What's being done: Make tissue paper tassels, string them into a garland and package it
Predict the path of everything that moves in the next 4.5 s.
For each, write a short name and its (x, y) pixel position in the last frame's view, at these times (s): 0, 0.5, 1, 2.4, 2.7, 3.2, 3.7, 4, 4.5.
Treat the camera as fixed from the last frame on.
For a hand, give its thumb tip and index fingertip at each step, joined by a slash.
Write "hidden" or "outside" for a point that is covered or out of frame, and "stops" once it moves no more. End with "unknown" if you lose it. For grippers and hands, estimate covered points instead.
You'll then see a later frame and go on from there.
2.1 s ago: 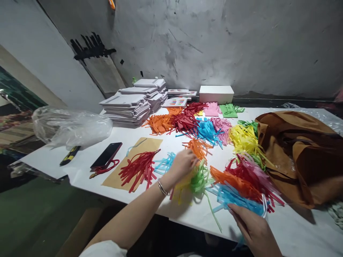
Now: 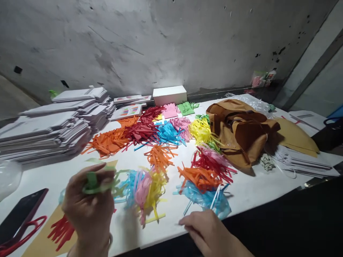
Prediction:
green tissue tassel: (99, 182) (173, 232) outside (153, 210) stops
yellow tissue tassel: (156, 188) (156, 188) (156, 188) (156, 185) (138, 188) (151, 203) (149, 202) (147, 203) (143, 192)
tassel garland on white ribbon: (206, 178) (210, 184) (209, 185) (207, 177) (206, 176) (204, 180) stops
left hand: (115, 172)/(108, 166) (173, 203)/(170, 205) (181, 229)/(183, 232) (155, 208)/(155, 215) (132, 178)/(139, 173) (160, 191)/(161, 191) (159, 193)/(163, 191) (158, 193)/(162, 191) (164, 198)/(167, 196)
right hand: (188, 230)/(177, 228) (193, 231)/(184, 222) (194, 242)/(189, 246) (189, 193)/(190, 186) (189, 195)/(187, 190) (164, 192)/(161, 194) (166, 193)/(162, 195) (164, 194)/(162, 196) (163, 194)/(165, 191)

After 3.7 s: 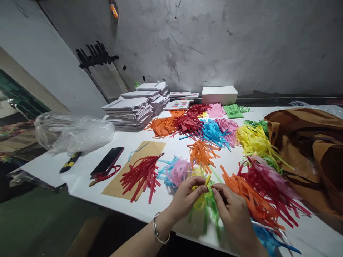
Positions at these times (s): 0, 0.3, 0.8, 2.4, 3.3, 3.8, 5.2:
yellow tissue tassel: (200, 193) (199, 192) (197, 179) (193, 182) stops
pink tissue tassel: (180, 171) (180, 171) (180, 171) (182, 169) (190, 204) (190, 212) (173, 200)
tassel garland on white ribbon: (260, 198) (260, 198) (258, 198) hidden (253, 197) (252, 198) (240, 192)
left hand: (207, 187)/(209, 187) (207, 187)/(209, 187) (211, 196)/(213, 195) (184, 189)/(192, 191) (192, 188)/(195, 187) (196, 198)/(200, 199) (160, 152)/(159, 151)

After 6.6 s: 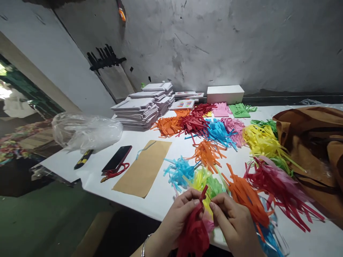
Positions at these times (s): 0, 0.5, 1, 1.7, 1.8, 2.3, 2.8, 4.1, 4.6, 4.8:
red tissue tassel: (194, 230) (196, 225) (196, 225) (200, 230) (201, 229) hidden hidden (242, 239) stops
blue tissue tassel: (180, 171) (180, 171) (180, 171) (180, 171) (180, 171) (174, 167) (175, 167) (210, 222) stops
tassel garland on white ribbon: (255, 200) (254, 199) (254, 199) (253, 200) (253, 199) (248, 197) (253, 198) (267, 198) stops
left hand: (202, 200)/(202, 201) (198, 201)/(201, 199) (197, 202)/(201, 198) (205, 221)/(217, 215) (210, 226)/(223, 221) (196, 167)/(196, 169) (195, 171)/(197, 168) (213, 196)/(213, 194) (210, 199)/(214, 197) (207, 200)/(214, 198)
right hand: (211, 205)/(210, 214) (211, 207)/(210, 216) (211, 207)/(212, 217) (214, 199)/(213, 202) (226, 193)/(226, 195) (212, 201)/(205, 198) (219, 198)/(211, 193) (223, 202)/(218, 202) (227, 204)/(220, 201) (224, 207)/(219, 205)

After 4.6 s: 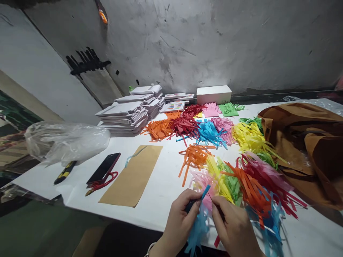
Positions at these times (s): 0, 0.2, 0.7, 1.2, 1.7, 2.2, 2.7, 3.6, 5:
blue tissue tassel: (198, 225) (198, 225) (197, 231) (208, 224) (198, 230) (198, 230) (198, 230) (198, 230) hidden
orange tissue tassel: (195, 156) (195, 156) (195, 156) (195, 156) (196, 155) (200, 192) (197, 202) (193, 185) hidden
tassel garland on white ribbon: (253, 193) (253, 194) (252, 194) (246, 190) (246, 188) (247, 199) (248, 202) (245, 198) (211, 172)
left hand: (200, 201)/(204, 199) (197, 203)/(204, 200) (200, 215)/(210, 212) (213, 220)/(220, 216) (188, 149)/(188, 149) (197, 189)/(193, 173) (200, 192)/(202, 175) (207, 201)/(215, 202) (214, 164)/(228, 150)
right hand: (216, 204)/(210, 203) (214, 208)/(209, 207) (211, 203)/(207, 194) (239, 181)/(236, 180) (224, 190)/(220, 189) (212, 201)/(204, 191) (210, 205)/(203, 195) (210, 193)/(207, 191) unknown

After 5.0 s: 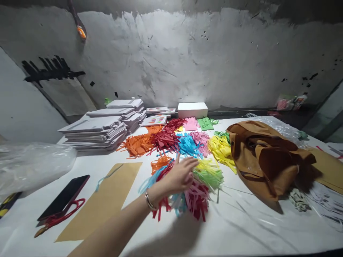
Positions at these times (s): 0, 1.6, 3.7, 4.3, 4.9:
tassel garland on white ribbon: (186, 186) (179, 195) (174, 190) (159, 191) (158, 195)
left hand: (189, 178)/(201, 164) (226, 200)/(228, 184) (154, 159)/(152, 165) (139, 171)/(141, 175) (126, 179)/(132, 184)

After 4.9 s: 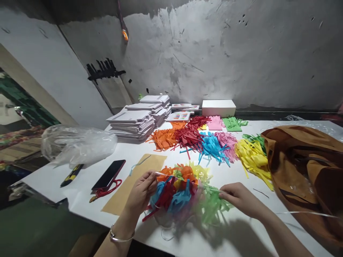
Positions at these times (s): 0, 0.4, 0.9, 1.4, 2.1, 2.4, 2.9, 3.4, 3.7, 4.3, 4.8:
tassel garland on white ribbon: (185, 194) (197, 210) (216, 212) (213, 186) (218, 209) (224, 205) (218, 193) (232, 228) (225, 224) (236, 231) (232, 243)
left hand: (157, 173)/(161, 178) (171, 182)/(170, 190) (181, 184)/(180, 189) (179, 168)/(181, 170) (174, 167)/(178, 170) (179, 179)/(186, 181) (178, 172)/(187, 174) (178, 171)/(183, 174) (174, 174)/(182, 175) (170, 179)/(182, 180) (267, 173)/(257, 176)
right hand: (218, 191)/(220, 200) (242, 195)/(243, 208) (261, 193)/(260, 200) (272, 180)/(260, 187) (291, 187)/(280, 192) (302, 196)/(288, 198) (299, 189)/(282, 191) (302, 211)/(286, 215) (314, 220)/(297, 209) outside/(333, 248) (257, 185)/(237, 177)

